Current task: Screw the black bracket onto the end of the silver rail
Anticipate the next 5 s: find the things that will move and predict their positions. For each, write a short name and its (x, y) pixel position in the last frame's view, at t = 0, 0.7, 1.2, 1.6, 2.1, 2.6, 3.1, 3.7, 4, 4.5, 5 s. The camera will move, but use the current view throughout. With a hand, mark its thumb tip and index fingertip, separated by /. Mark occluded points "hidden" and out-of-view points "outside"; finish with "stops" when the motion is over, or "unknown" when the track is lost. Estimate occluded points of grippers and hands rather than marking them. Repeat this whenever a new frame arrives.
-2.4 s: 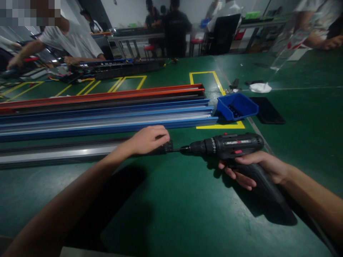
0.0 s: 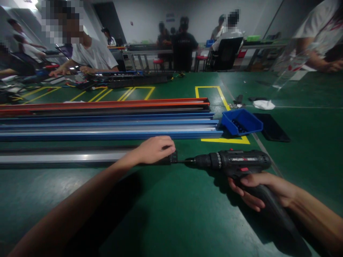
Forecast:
right hand: (243, 182)/(237, 189) (242, 181)/(236, 188) (242, 181)/(236, 188) (241, 180)/(235, 188) (243, 182)/(237, 188) (242, 182)/(234, 187) (242, 181)/(232, 185) stops

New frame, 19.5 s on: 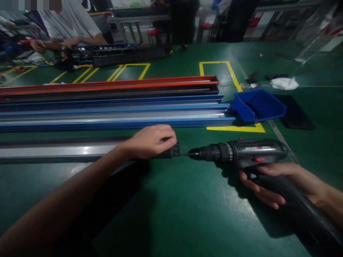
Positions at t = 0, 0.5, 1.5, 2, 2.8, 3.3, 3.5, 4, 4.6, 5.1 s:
black cordless drill: (260, 159) (262, 163) (264, 166) stops
right hand: (258, 169)/(244, 176) (261, 177)/(246, 181) (262, 181)/(251, 188) (262, 181)/(251, 188) (262, 181)/(248, 190) (265, 182)/(249, 192) (264, 182)/(245, 187) (264, 185)/(244, 184) (262, 185)/(250, 189) (261, 185)/(250, 188)

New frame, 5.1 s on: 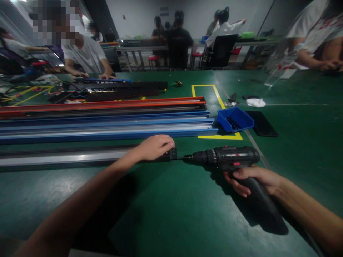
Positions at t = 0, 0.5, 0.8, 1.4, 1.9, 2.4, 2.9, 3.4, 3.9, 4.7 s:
right hand: (235, 176)/(229, 180) (235, 174)/(226, 179) (235, 174)/(227, 179) (235, 173)/(227, 179) (234, 172)/(226, 178) (233, 170)/(225, 175) stops

